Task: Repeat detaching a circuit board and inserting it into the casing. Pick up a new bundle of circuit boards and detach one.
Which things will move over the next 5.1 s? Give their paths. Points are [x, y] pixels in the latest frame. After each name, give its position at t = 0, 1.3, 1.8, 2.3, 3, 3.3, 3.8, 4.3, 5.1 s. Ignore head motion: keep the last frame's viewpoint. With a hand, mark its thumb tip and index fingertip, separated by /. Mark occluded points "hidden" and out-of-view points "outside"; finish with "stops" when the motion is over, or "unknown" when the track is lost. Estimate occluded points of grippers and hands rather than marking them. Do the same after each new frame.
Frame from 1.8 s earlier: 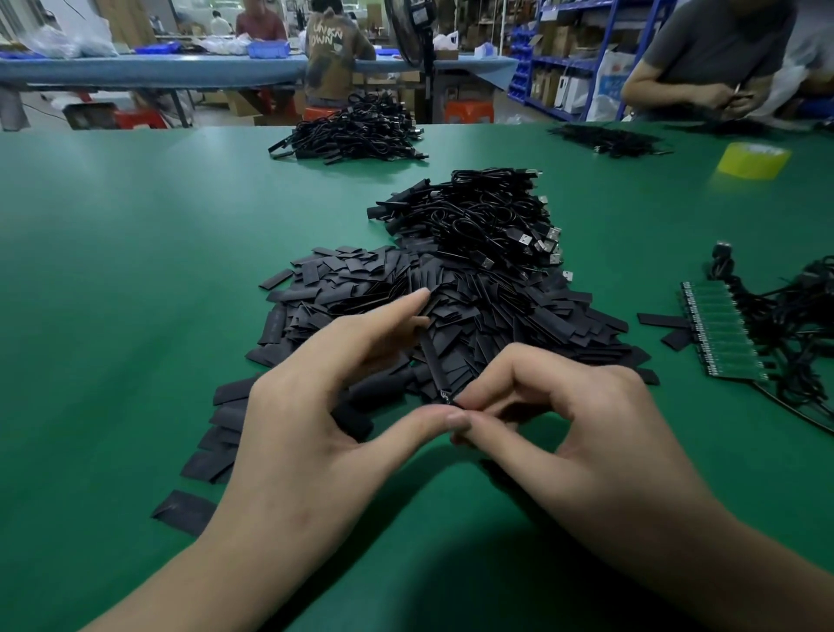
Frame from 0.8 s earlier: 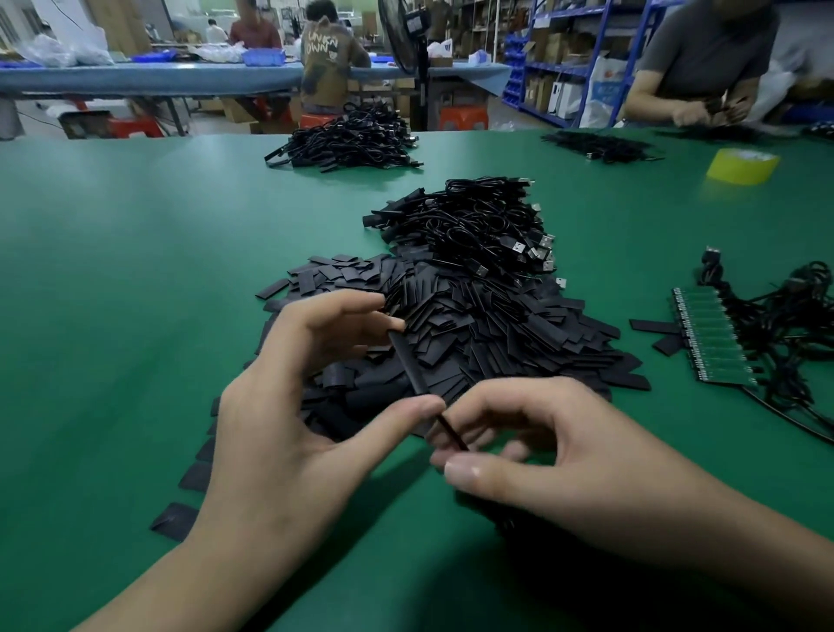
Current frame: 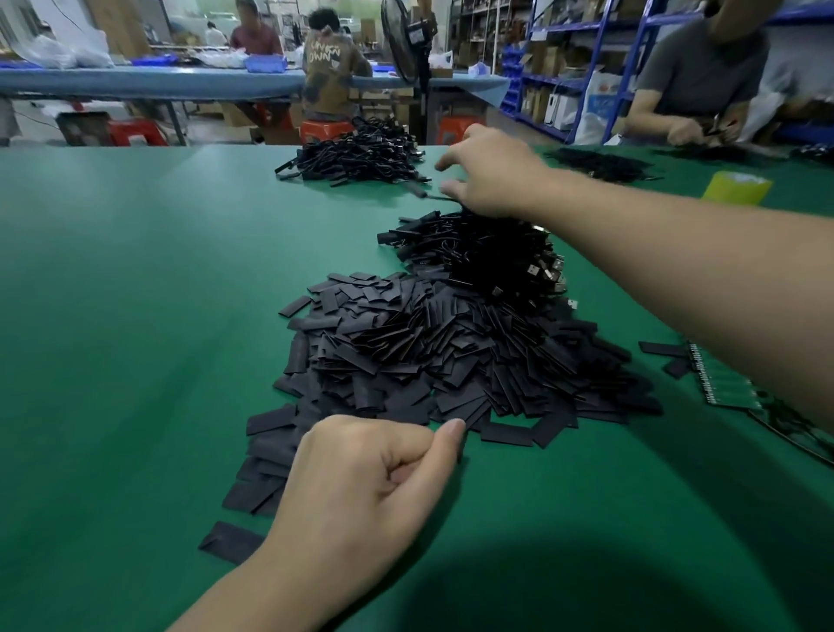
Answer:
green circuit board panel with black cables: [727, 381] [774, 373] [764, 383] [731, 413] [491, 442] [488, 439] [491, 446] [493, 444] [508, 440]
left hand: [464, 423]/[375, 470] [593, 381]/[578, 439] [481, 377]/[506, 436] [408, 381]/[452, 453] [454, 412]/[427, 444] [465, 435]/[462, 431] [458, 439]/[462, 426] [464, 442]/[471, 439] [435, 388]/[431, 378]
right hand: [435, 183]/[435, 166] [705, 347]/[726, 317] unknown

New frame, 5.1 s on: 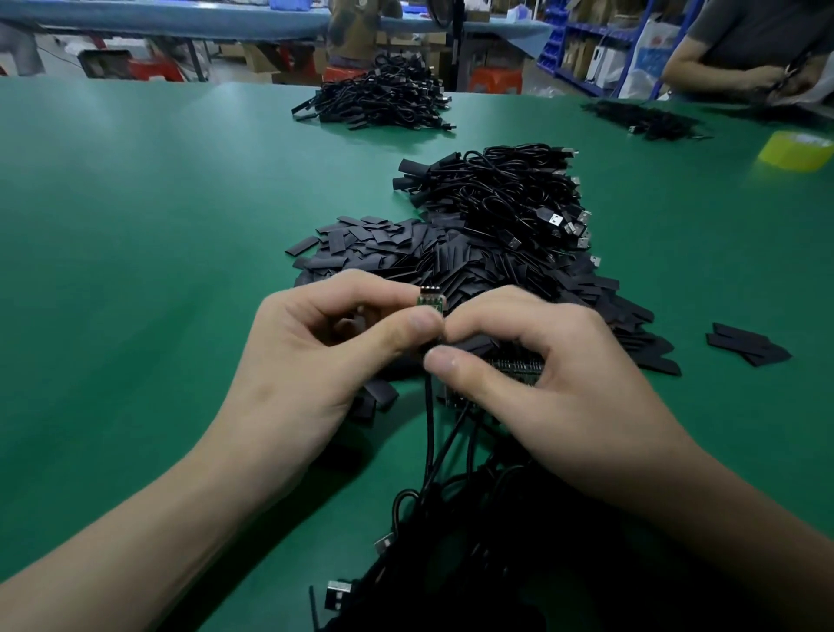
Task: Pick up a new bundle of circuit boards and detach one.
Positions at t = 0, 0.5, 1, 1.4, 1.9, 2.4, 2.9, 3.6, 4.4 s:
green circuit board panel with black cables: [508, 378] [476, 401] stops
black USB cable with small circuit board: [431, 308] [476, 254] [533, 187] [530, 183] [503, 238] [525, 241] [522, 247] [482, 242] [727, 201]
left hand: [433, 316]/[430, 309] [391, 386]/[415, 377] [443, 503]/[469, 353] [441, 374]/[456, 357] [353, 314]/[368, 278] [479, 395]/[470, 399] [403, 303]/[428, 352] [500, 415]/[507, 405] [394, 312]/[356, 357]

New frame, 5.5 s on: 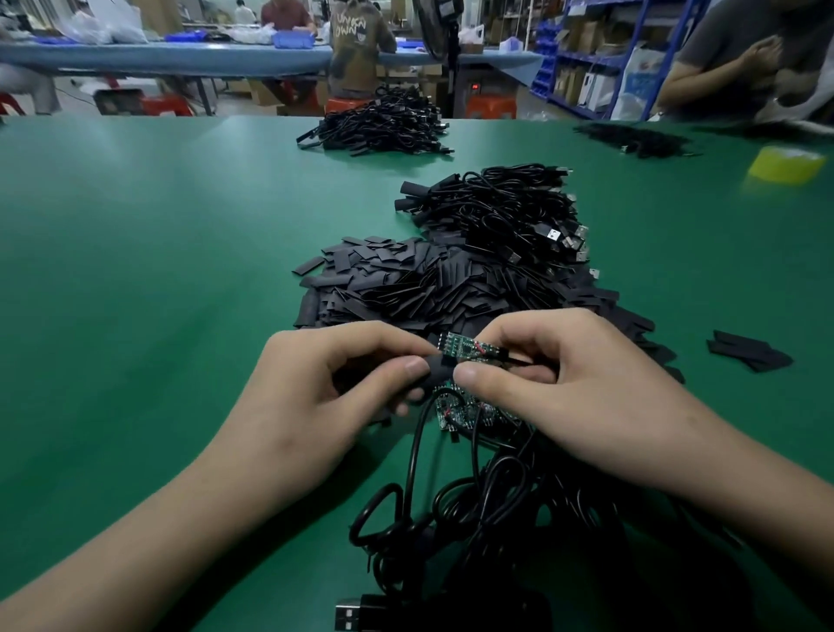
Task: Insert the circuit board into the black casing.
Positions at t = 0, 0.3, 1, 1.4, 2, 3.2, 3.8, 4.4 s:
black USB cable with small circuit board: [480, 351] [484, 342] [475, 359] [474, 366] [478, 378] [478, 360] [469, 368] [467, 341]
flat black casing sleeve: [433, 370] [431, 374] [429, 360] [429, 371] [448, 389] [440, 368] [433, 376] [436, 332]
left hand: [422, 363]/[438, 360] [455, 393]/[451, 347] [432, 366]/[434, 338] [428, 384]/[433, 353] [444, 390]/[451, 362] [440, 370]/[445, 339] [446, 375]/[447, 348] [445, 339]/[419, 281]
right hand: [452, 366]/[478, 393] [461, 361]/[468, 385] [479, 331]/[497, 401] [478, 336]/[493, 406] [469, 368]/[478, 422] [476, 361]/[477, 360] [470, 374]/[472, 368] [477, 348]/[480, 355]

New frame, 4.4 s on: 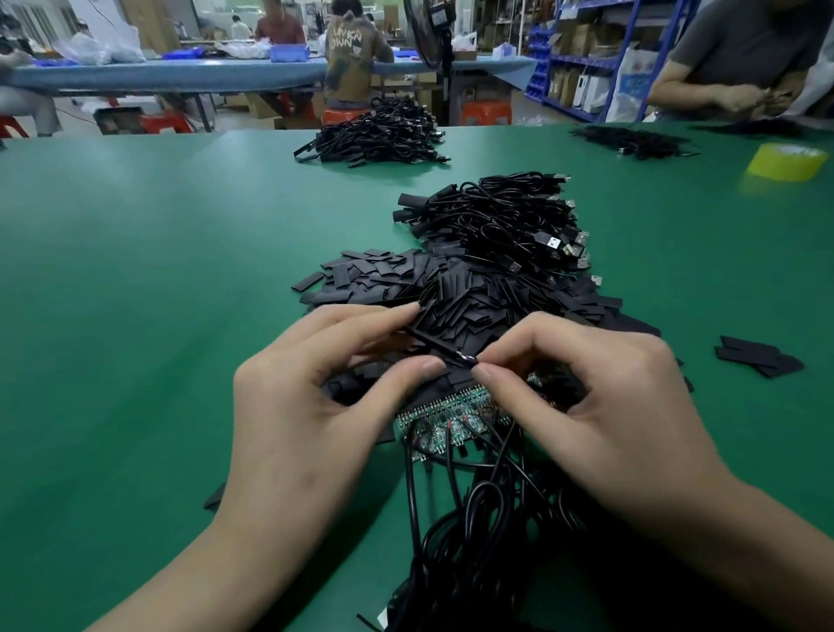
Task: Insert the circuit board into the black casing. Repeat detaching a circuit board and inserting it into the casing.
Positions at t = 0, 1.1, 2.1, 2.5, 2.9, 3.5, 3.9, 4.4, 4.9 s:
green circuit board panel with black cables: [453, 422] [453, 422] [440, 411] [455, 384] [478, 413] [465, 481] [470, 483] [448, 499] [448, 499]
black USB cable with small circuit board: [469, 360] [468, 383] [478, 205] hidden hidden hidden hidden hidden hidden
flat black casing sleeve: [438, 345] [440, 353] [412, 202] [412, 202] [412, 202] hidden hidden hidden hidden
black USB cable with small circuit board: hidden hidden hidden hidden hidden hidden [531, 397] [604, 304] [541, 349]
left hand: [446, 360]/[418, 301] [462, 387]/[425, 309] [474, 451]/[446, 381] [452, 435]/[454, 347] [524, 369]/[501, 385] [515, 426]/[483, 464] [510, 423]/[503, 457] [413, 353]/[423, 328] [448, 337]/[459, 331]
right hand: [479, 367]/[483, 374] [476, 387]/[464, 372] [442, 173]/[440, 176] [513, 353]/[509, 359] [526, 361]/[546, 409] [499, 396]/[541, 440] [518, 374]/[542, 430] [604, 269]/[591, 328] [511, 370]/[521, 384]

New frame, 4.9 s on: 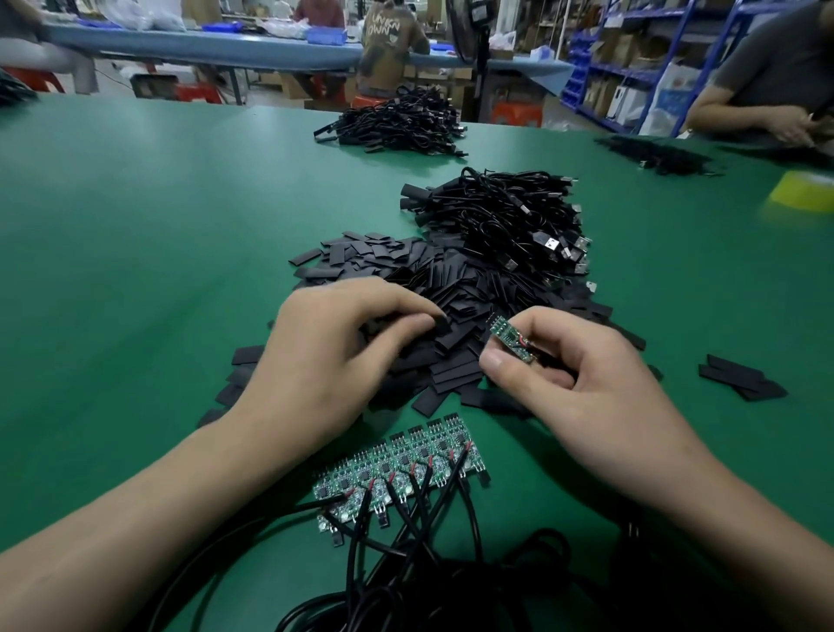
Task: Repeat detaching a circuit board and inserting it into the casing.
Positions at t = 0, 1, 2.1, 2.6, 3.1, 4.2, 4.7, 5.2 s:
black USB cable with small circuit board: [513, 341] [483, 367] [483, 385] [480, 396] [476, 372] [465, 345] [452, 350] [482, 367]
flat black casing sleeve: [430, 326] [449, 359] [449, 382] [451, 395] [437, 367] [432, 335] [434, 320] [442, 316]
left hand: [426, 321]/[437, 316] [451, 370]/[445, 346] [450, 399]/[453, 365] [452, 405]/[457, 372] [446, 377]/[445, 350] [435, 347]/[434, 307] [460, 363]/[424, 254] [462, 356]/[428, 250]
right hand: [482, 359]/[490, 374] [488, 359]/[490, 411] [485, 374]/[490, 433] [468, 384]/[471, 437] [483, 384]/[491, 378] [467, 364]/[474, 376] [482, 355]/[479, 371] [470, 379]/[461, 371]

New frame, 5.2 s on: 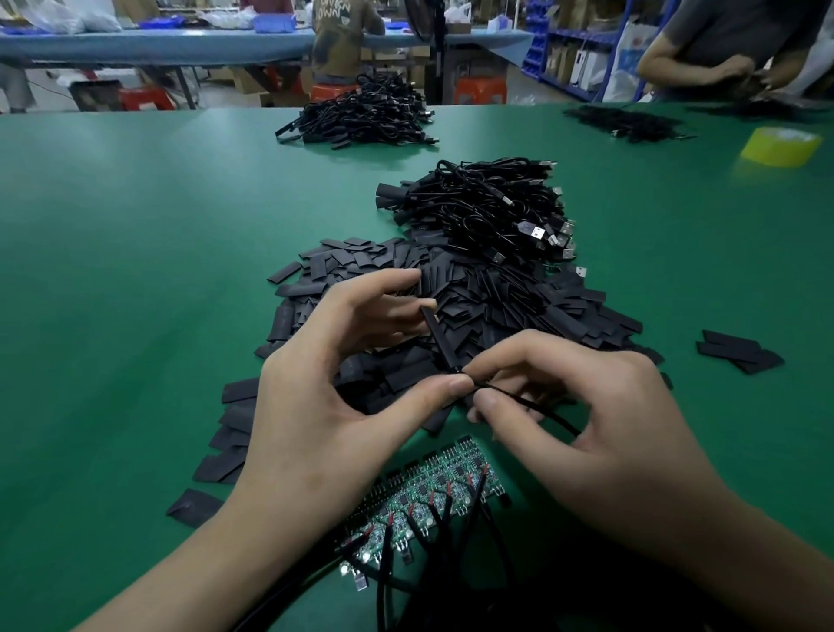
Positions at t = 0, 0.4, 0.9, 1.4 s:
black USB cable with small circuit board: [489, 387] [502, 382] [584, 134] [476, 173]
flat black casing sleeve: [440, 339] [401, 316] [457, 148] hidden
left hand: [466, 379]/[417, 269] [431, 347]/[376, 261] [454, 374]/[443, 347] [494, 479]/[436, 432]
right hand: [477, 399]/[466, 392] [488, 429]/[495, 417] [570, 148]/[560, 179] [468, 150]/[463, 142]

